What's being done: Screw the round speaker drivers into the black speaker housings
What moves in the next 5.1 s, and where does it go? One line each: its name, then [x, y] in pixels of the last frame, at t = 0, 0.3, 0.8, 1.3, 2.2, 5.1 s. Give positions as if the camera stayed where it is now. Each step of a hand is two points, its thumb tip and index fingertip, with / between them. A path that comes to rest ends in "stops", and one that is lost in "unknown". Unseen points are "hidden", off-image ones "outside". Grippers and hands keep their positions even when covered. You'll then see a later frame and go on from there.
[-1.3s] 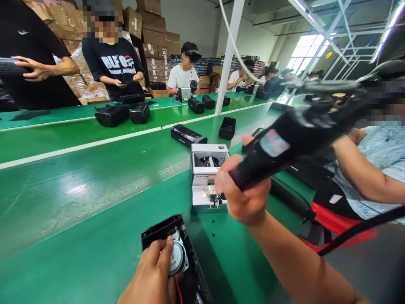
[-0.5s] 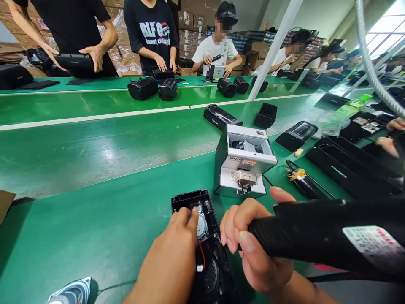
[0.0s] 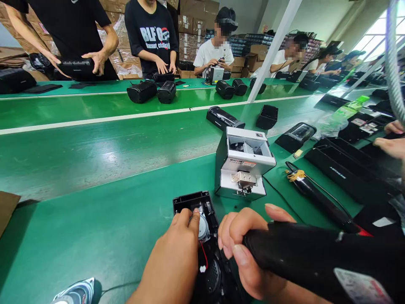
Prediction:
black electric screwdriver: [323, 260] [370, 273] [402, 266] hidden [323, 240] [371, 240]
black speaker housing: [201, 251] [201, 250] [199, 245] [199, 243] [202, 248] [200, 254]
round silver speaker driver: [75, 296] [75, 296] [75, 296] [75, 296] [75, 296] [208, 273]
left hand: [183, 239]/[198, 213] [197, 243]/[215, 223] [204, 238]/[209, 244] [204, 237]/[212, 241] [189, 233]/[204, 222] [202, 283]/[202, 250]
right hand: [243, 246]/[276, 210] [291, 267]/[342, 212] [330, 279]/[374, 208] [359, 266]/[387, 197] [240, 238]/[255, 209] [316, 247]/[319, 216]

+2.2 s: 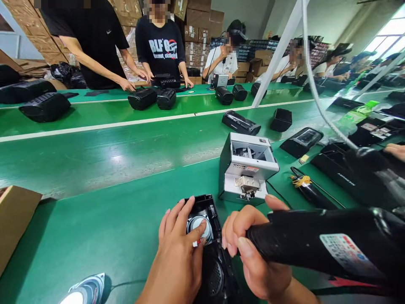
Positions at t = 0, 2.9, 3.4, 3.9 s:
black electric screwdriver: [320, 242] [373, 247] [348, 239] [319, 230]
round silver speaker driver: [199, 229] [198, 227] [198, 221] [197, 215]
round silver speaker driver: [84, 293] [211, 273] [211, 265] [211, 257]
left hand: [193, 234]/[208, 224] [205, 284]/[206, 252] unknown
right hand: [241, 238]/[256, 212] [318, 252]/[321, 221] [305, 244]/[308, 219] [283, 234]/[284, 213]

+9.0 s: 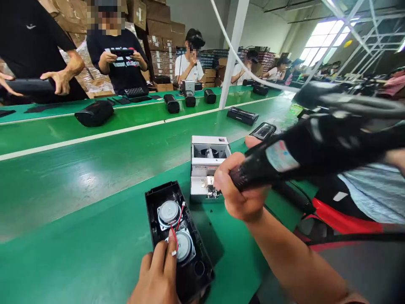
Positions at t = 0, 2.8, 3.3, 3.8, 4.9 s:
black electric screwdriver: [294, 152] [274, 149] [295, 160] [261, 158] [255, 236]
black speaker housing: [177, 236] hidden hidden hidden [159, 257]
round silver speaker driver: [169, 213] hidden hidden hidden [150, 257]
right hand: [221, 170]/[241, 148] [227, 171]/[245, 137] [229, 171]/[256, 138] [216, 170]/[236, 141] [208, 246]/[225, 203]

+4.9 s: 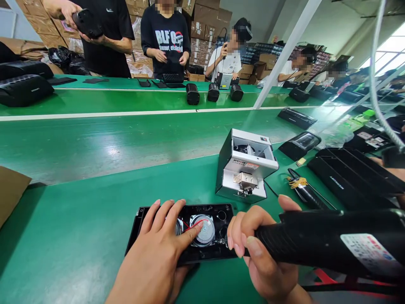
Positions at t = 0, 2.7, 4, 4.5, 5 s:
black electric screwdriver: [329, 243] [285, 149] [257, 201] [302, 175] [354, 145]
black speaker housing: [182, 232] [186, 237] [192, 249] stops
round silver speaker driver: [175, 230] [186, 260] [191, 265] stops
round silver speaker driver: [203, 230] [186, 218] stops
left hand: [185, 248]/[205, 222] [178, 258]/[182, 212] [192, 272]/[185, 213] unknown
right hand: [254, 237]/[285, 200] [254, 167]/[267, 148] [201, 222]/[215, 195] unknown

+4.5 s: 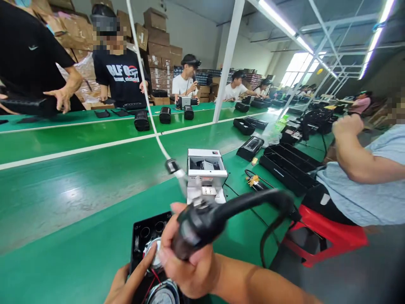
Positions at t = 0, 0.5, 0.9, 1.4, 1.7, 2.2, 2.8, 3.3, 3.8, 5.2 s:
black electric screwdriver: [229, 186] [253, 157] [249, 231] [221, 215] [221, 216] [225, 226] [226, 224] [222, 233] [227, 224] [228, 226]

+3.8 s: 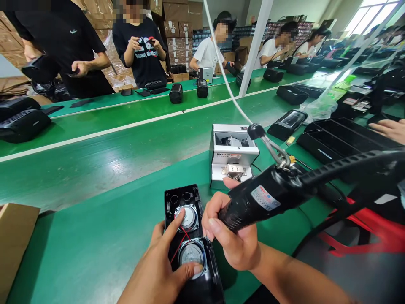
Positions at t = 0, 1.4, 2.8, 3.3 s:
black electric screwdriver: [259, 198] [261, 200] [252, 207] [221, 209]
black speaker housing: [189, 241] [191, 242] [192, 243] [183, 233]
left hand: [187, 256]/[179, 213] [199, 270]/[202, 225] [194, 265]/[201, 238] [188, 249]/[187, 222]
right hand: [210, 223]/[221, 187] [212, 227]/[228, 189] [202, 234]/[213, 202] [190, 238]/[196, 212]

